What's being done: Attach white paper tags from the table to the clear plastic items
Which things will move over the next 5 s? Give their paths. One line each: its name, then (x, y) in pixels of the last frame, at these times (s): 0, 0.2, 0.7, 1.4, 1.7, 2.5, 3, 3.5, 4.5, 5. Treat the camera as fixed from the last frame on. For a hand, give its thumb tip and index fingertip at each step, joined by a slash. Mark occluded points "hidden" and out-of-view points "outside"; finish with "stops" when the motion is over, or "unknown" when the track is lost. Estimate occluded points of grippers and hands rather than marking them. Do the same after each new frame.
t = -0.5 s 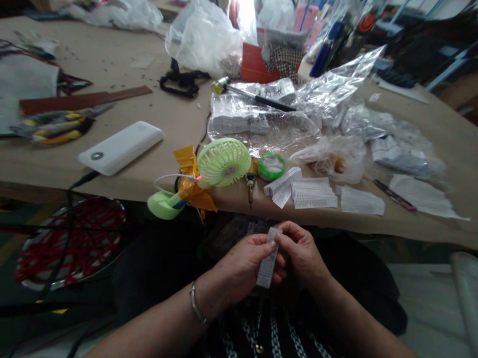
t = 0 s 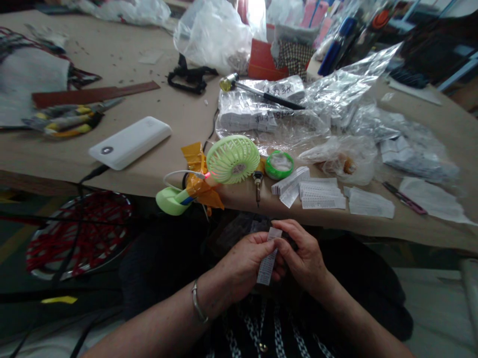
white paper tag: (268, 258) (266, 256) (256, 225) (254, 211) (255, 210) (251, 222) hidden hidden hidden hidden
white paper tag: hidden hidden hidden hidden hidden (289, 194) (288, 192) (289, 198) (281, 239) (290, 242)
white paper tag: hidden hidden hidden hidden hidden hidden hidden hidden (313, 204) (298, 230)
left hand: (282, 244)/(284, 251) (277, 237)/(281, 249) (261, 230)/(265, 237) (252, 207)/(256, 217) (251, 205)/(255, 215) (247, 218)/(253, 223) (253, 228)/(258, 230) (283, 222)/(287, 230) (289, 227)/(292, 232) (297, 229)/(301, 233)
right hand: (279, 241)/(273, 225) (279, 233)/(275, 227) (261, 223)/(263, 226) (259, 208)/(257, 210) (258, 208)/(257, 209) (275, 228)/(272, 221) (288, 205)/(284, 201) (289, 211)/(286, 211) (319, 212)/(314, 208) (302, 238)/(294, 240)

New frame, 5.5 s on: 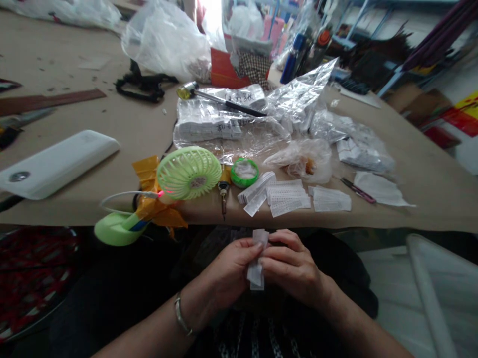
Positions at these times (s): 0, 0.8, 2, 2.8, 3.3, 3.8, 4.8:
white paper tag: (258, 260) (258, 263) (248, 282) (241, 295) (240, 300) (232, 292) (218, 226)
left hand: (268, 247)/(271, 248) (266, 247)/(271, 253) (261, 263)/(265, 276) (257, 274)/(261, 285) (256, 277)/(260, 288) (246, 270)/(251, 285) (218, 223)/(222, 234)
right hand: (273, 264)/(265, 261) (328, 224)/(325, 220) (260, 267)/(246, 244) (256, 276)/(248, 255) (254, 280)/(246, 261) (243, 258)/(245, 263) (225, 222)/(224, 225)

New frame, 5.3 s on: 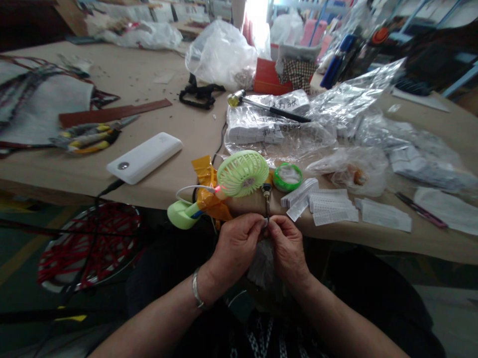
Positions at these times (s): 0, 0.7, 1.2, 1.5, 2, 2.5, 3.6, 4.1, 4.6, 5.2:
white paper tag: (265, 225) (265, 225) (261, 240) hidden hidden hidden hidden hidden hidden hidden
white paper tag: hidden hidden (297, 207) (297, 207) (298, 207) (300, 210) (294, 263) (298, 266) (297, 268) (296, 270)
left hand: (262, 223)/(266, 233) (264, 224)/(268, 233) (259, 238)/(264, 245) (254, 246)/(259, 239) (258, 252)/(264, 252) (274, 255)/(280, 258) (302, 246)/(305, 251) (312, 254)/(313, 254) (306, 253)/(309, 260) (304, 251)/(308, 260)
right hand: (269, 223)/(268, 226) (270, 224)/(268, 227) (287, 254)/(282, 253) (299, 197)/(296, 181) (303, 219)/(302, 212) (305, 221)/(298, 219) (336, 226)/(331, 222) (302, 274)/(295, 278) (363, 235)/(376, 215) (391, 234)/(386, 225)

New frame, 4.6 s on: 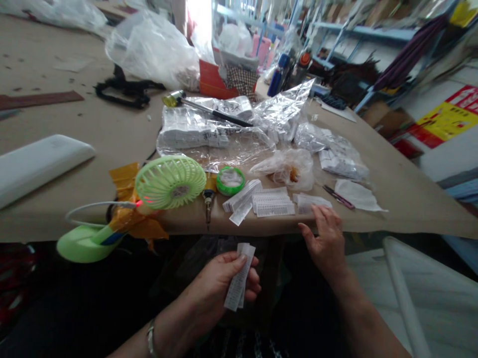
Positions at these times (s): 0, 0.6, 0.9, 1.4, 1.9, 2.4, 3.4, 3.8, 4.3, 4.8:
white paper tag: (239, 276) (237, 279) (233, 279) (226, 275) (232, 301) (234, 311) (221, 301) (212, 295) (203, 243) (203, 237)
white paper tag: hidden (316, 214) (248, 264) (224, 296) hidden hidden hidden hidden hidden hidden
left hand: (250, 257)/(255, 263) (247, 256)/(252, 264) (248, 258)/(253, 262) (241, 259)/(244, 257) (249, 278)/(252, 293) (251, 287)/(256, 302) (239, 276)/(242, 288) (230, 268)/(233, 287) (205, 245)/(212, 250) (204, 235)/(209, 244)
right hand: (299, 228)/(306, 209) (318, 224)/(314, 216) (260, 261)/(251, 263) (237, 282)/(225, 286) (248, 287)/(232, 261) (247, 299)/(234, 280) (237, 272)/(233, 256) (226, 259)/(229, 265) (211, 239)/(211, 246) (210, 234)/(209, 237)

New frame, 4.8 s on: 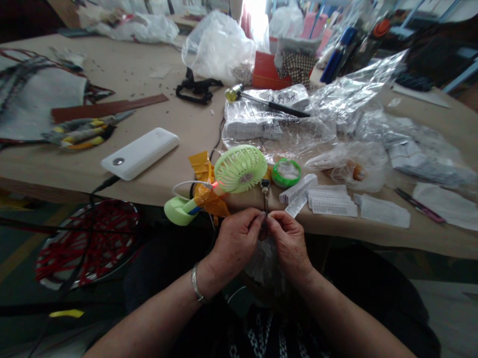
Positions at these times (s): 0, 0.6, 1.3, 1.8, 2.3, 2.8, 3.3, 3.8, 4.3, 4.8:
white paper tag: hidden hidden (297, 204) (294, 205) (298, 205) (295, 237) (292, 258) (294, 257) (295, 262) (299, 265)
left hand: (263, 218)/(265, 228) (263, 221)/(267, 230) (263, 221)/(267, 231) (264, 250)/(270, 241) (281, 246)/(286, 251) (293, 227)/(302, 234) (300, 241)/(303, 244) (299, 241)/(306, 247) (309, 248)/(313, 250) (314, 255)/(315, 253)
right hand: (268, 218)/(266, 221) (269, 220)/(267, 224) (269, 224)/(266, 227) (297, 220)/(294, 206) (303, 215)/(300, 216) (299, 249)/(292, 249) (328, 221)/(325, 210) (334, 221)/(329, 217) (297, 267)/(291, 271) (301, 276)/(293, 277)

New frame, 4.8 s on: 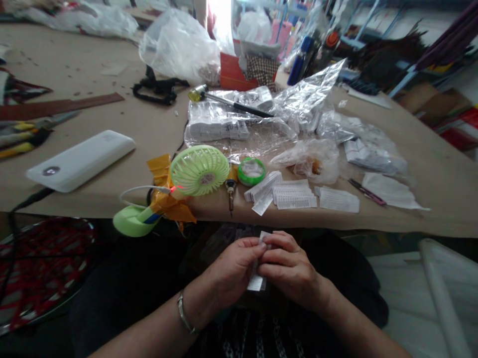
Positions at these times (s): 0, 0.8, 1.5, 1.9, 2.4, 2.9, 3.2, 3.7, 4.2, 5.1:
white paper tag: (260, 262) (258, 263) (249, 259) (248, 261) (253, 273) (253, 284) (249, 277) (247, 279) (241, 272) (228, 223)
left hand: (274, 250)/(277, 247) (269, 244)/(270, 252) (262, 248)/(263, 245) (261, 249)/(263, 246) (264, 253)/(270, 266) (269, 266)/(271, 282) (265, 258)/(268, 267) (264, 260)/(266, 268) (257, 252)/(258, 266) (226, 223)/(231, 231)
right hand: (265, 272)/(257, 274) (330, 217)/(326, 208) (252, 267)/(244, 273) (253, 270)/(244, 275) (264, 260)/(256, 239) (262, 269)/(255, 257) (260, 266)/(254, 240) (258, 264)/(254, 241) (253, 246)/(254, 250) (231, 221)/(232, 225)

